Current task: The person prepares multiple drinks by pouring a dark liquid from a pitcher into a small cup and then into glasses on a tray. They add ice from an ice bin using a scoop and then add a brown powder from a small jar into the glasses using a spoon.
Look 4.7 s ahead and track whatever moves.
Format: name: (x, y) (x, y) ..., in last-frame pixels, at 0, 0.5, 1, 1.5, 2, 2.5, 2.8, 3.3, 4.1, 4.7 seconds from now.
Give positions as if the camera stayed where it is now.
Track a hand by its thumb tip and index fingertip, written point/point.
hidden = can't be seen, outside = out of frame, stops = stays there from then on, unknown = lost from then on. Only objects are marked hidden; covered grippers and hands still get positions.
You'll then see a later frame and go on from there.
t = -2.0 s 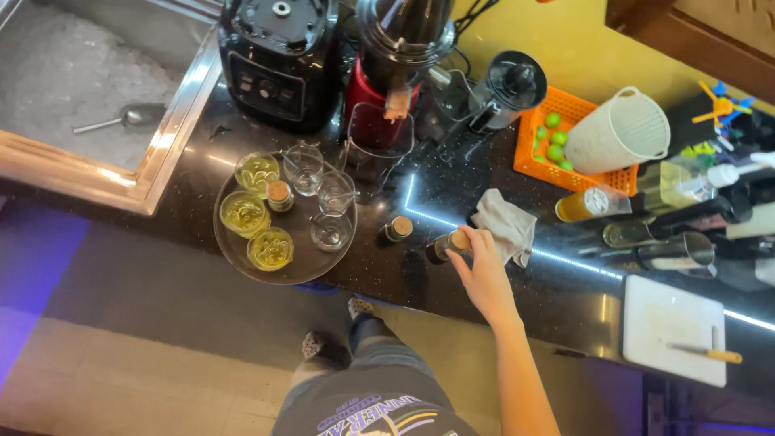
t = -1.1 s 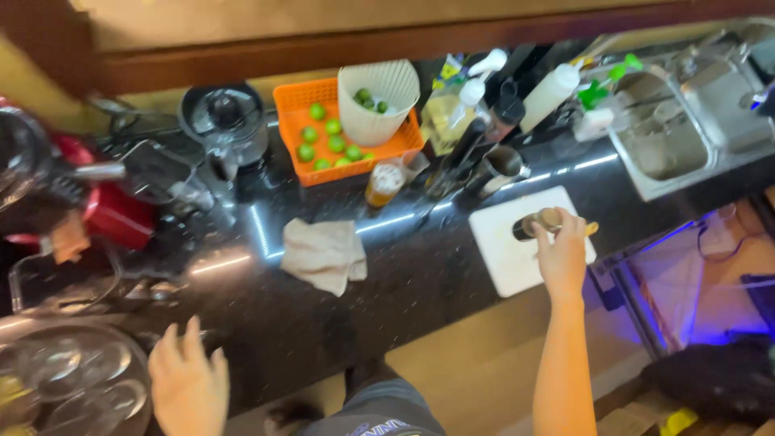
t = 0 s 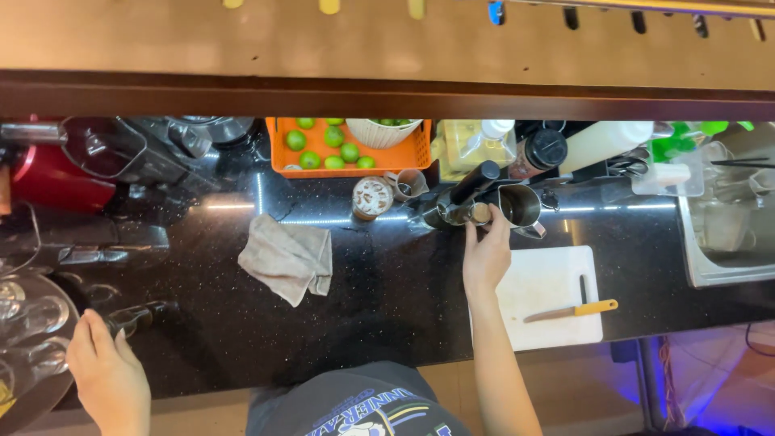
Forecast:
small corked glass bottle: (467, 214) (488, 205) stops
small glass bottle with dark liquid: (126, 322) (116, 347) outside (124, 414) (281, 337) (409, 299) (440, 294) (459, 304) stops
round cork stopper: hidden hidden outside (140, 404) hidden hidden hidden hidden hidden hidden
small clear plastic measuring cup: (411, 184) (411, 184) (411, 184) (411, 184) (411, 184) (411, 184) (411, 184) (411, 184) (439, 230) (510, 337)
stainless steel pitcher: (516, 206) (516, 206) (516, 206) (516, 206) (516, 206) (516, 206) (516, 206) (516, 206) (578, 237) (635, 291)
left hand: (123, 334)/(93, 321) (124, 356)/(82, 336) outside (152, 426)/(136, 395) (261, 331)/(260, 316) (364, 296)/(368, 279) (381, 281)/(380, 267) (418, 235)/(413, 208) (431, 250)/(424, 240) (482, 341)/(474, 333)
right hand: (469, 222)/(491, 207) (502, 210)/(525, 196) (509, 242)/(519, 236) (196, 407)/(172, 363) (275, 348)/(287, 313) (388, 311)/(397, 278) (412, 309)/(422, 275) (527, 244)/(546, 223) (606, 266)/(599, 277) (748, 296)/(720, 302)

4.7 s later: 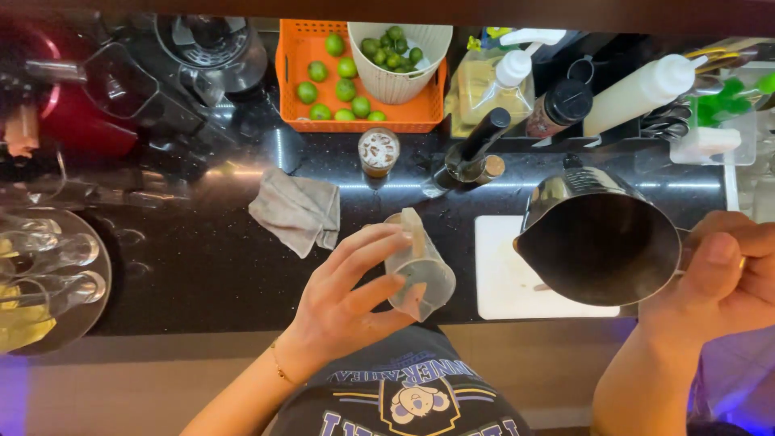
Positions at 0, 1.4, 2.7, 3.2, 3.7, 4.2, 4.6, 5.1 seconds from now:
small clear plastic measuring cup: (418, 276) (478, 227) (486, 215) (488, 214) (489, 210) (500, 220) (526, 244) (530, 223)
stainless steel pitcher: (593, 240) (630, 208) (640, 176) (637, 173) (639, 164) (663, 156) (705, 167) (718, 164)
left hand: (418, 289)/(397, 276) (457, 225)/(514, 174) (462, 210)/(518, 164) (463, 207)/(516, 166) (466, 205)/(522, 160) (473, 216)/(531, 174) (502, 242)/(555, 197) (505, 220)/(556, 168)
right hand: (722, 245)/(702, 257) (678, 162)/(742, 190) (674, 139)/(720, 157) (679, 141)/(719, 154) (680, 153)/(724, 159) (742, 150)/outside (736, 209)/outside (737, 283)/outside

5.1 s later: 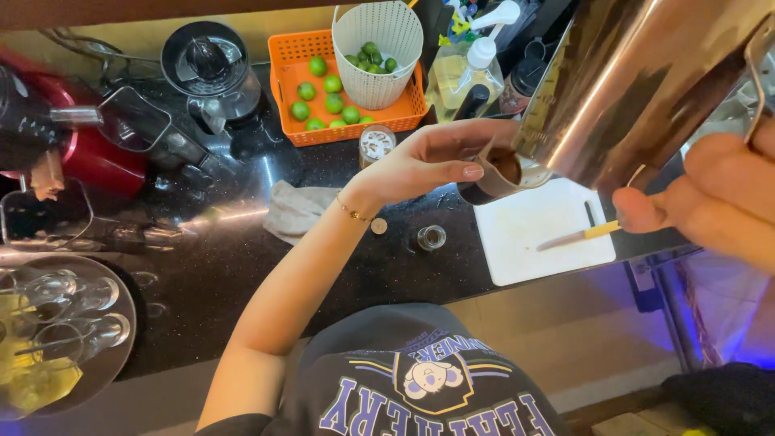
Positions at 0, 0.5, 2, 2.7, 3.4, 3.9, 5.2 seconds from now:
small clear plastic measuring cup: (499, 172) (503, 166) (286, 280) (69, 349) outside (47, 358) (67, 333)
stainless steel pitcher: (630, 91) (609, 116) (496, 149) stops
left hand: (478, 176)/(511, 126) (473, 198)/(499, 142) (298, 308)/(257, 274) (87, 388)/outside (89, 378)/(7, 373) (97, 374)/(11, 365) (106, 369)/(31, 353)
right hand: (674, 194)/(719, 185) (746, 93)/(744, 127) (320, 293)/(298, 246) (120, 355)/(83, 322) outside (113, 349)/(70, 328) (130, 329)/(91, 304)

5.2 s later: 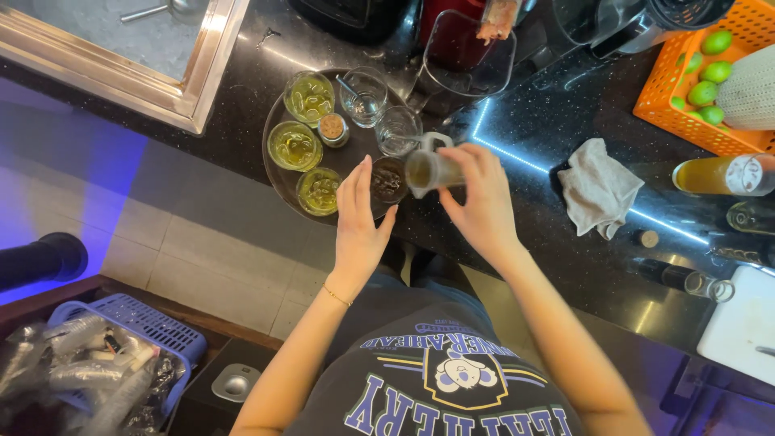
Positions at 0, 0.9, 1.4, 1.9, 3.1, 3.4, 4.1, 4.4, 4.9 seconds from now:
small clear plastic measuring cup: (432, 170) (524, 203) stops
black handheld milk frother: hidden outside outside outside (442, 185) stops
left hand: (393, 210)/(367, 158) (335, 163)/(334, 142) (328, 166)/(329, 146) (334, 174)/(344, 158) (385, 195)/(407, 174) stops
right hand: (442, 191)/(446, 150) (686, 267)/(731, 259) outside outside (423, 200)/(443, 171) (422, 202)/(442, 173) (424, 201)/(443, 174) (423, 202)/(441, 174) (418, 206)/(436, 175)

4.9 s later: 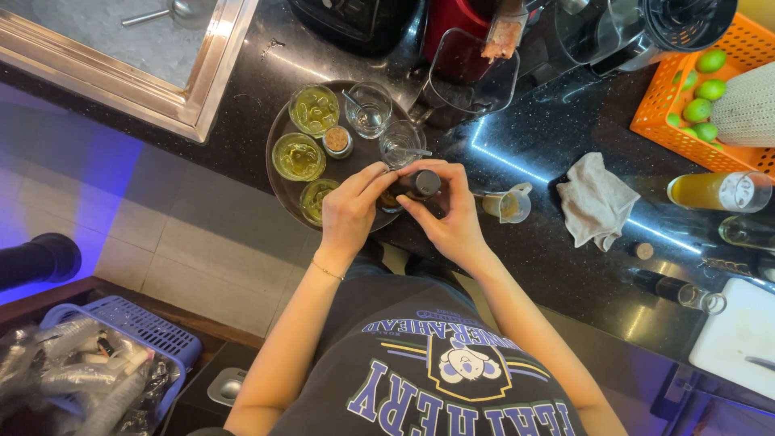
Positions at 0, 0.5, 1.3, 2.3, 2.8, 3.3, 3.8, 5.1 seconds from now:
black handheld milk frother: (420, 183) (422, 183) (431, 180) (432, 178) (433, 179) (434, 180) (434, 179) (440, 192)
left hand: (373, 189)/(392, 172) (374, 190)/(392, 170) (375, 189)/(393, 173) (378, 188)/(393, 176) (378, 190)/(393, 176) (378, 191)/(394, 178) (379, 189)/(394, 180) (370, 175)/(378, 152)
right hand: (403, 202)/(421, 172) (404, 202)/(424, 172) (412, 198)/(433, 168) (413, 197)/(433, 168) (414, 198)/(434, 168) (414, 198)/(434, 168) (415, 198)/(434, 169) (417, 214)/(437, 177)

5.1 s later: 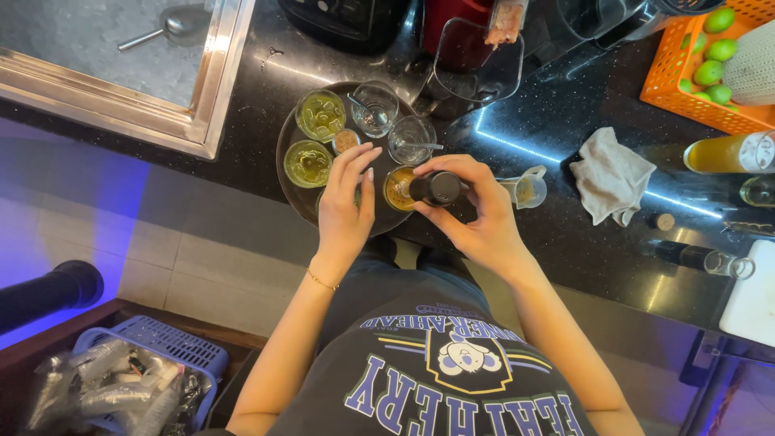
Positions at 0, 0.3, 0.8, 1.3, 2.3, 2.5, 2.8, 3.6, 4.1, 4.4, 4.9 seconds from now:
black handheld milk frother: (437, 188) (445, 186) outside outside hidden hidden hidden hidden hidden hidden hidden
clear drinking glass: (402, 189) (402, 189) (402, 189) (402, 189) (402, 189) (402, 189) (402, 189) (403, 206) (165, 130) hidden hidden
metal ice scoop: (174, 28) (174, 28) (174, 28) (174, 28) (174, 28) (174, 28) (174, 28) (174, 28) (174, 28) (174, 28) (193, 97)
left hand: (369, 172)/(376, 148) (356, 178)/(363, 151) (366, 189)/(356, 161) (438, 205)/(419, 184) (485, 235)/(497, 231) (439, 245)/(447, 245) (312, 243)/(304, 238) (151, 178)/(132, 148) (7, 84)/outside outside outside
right hand: (420, 209)/(437, 169) (424, 205)/(447, 166) outside outside (557, 223)/(618, 188) (553, 221)/(599, 191) (481, 232)/(516, 220) (393, 214)/(435, 197) (110, 139)/(143, 129) (148, 80)/(184, 99) (222, 115)/(210, 126)

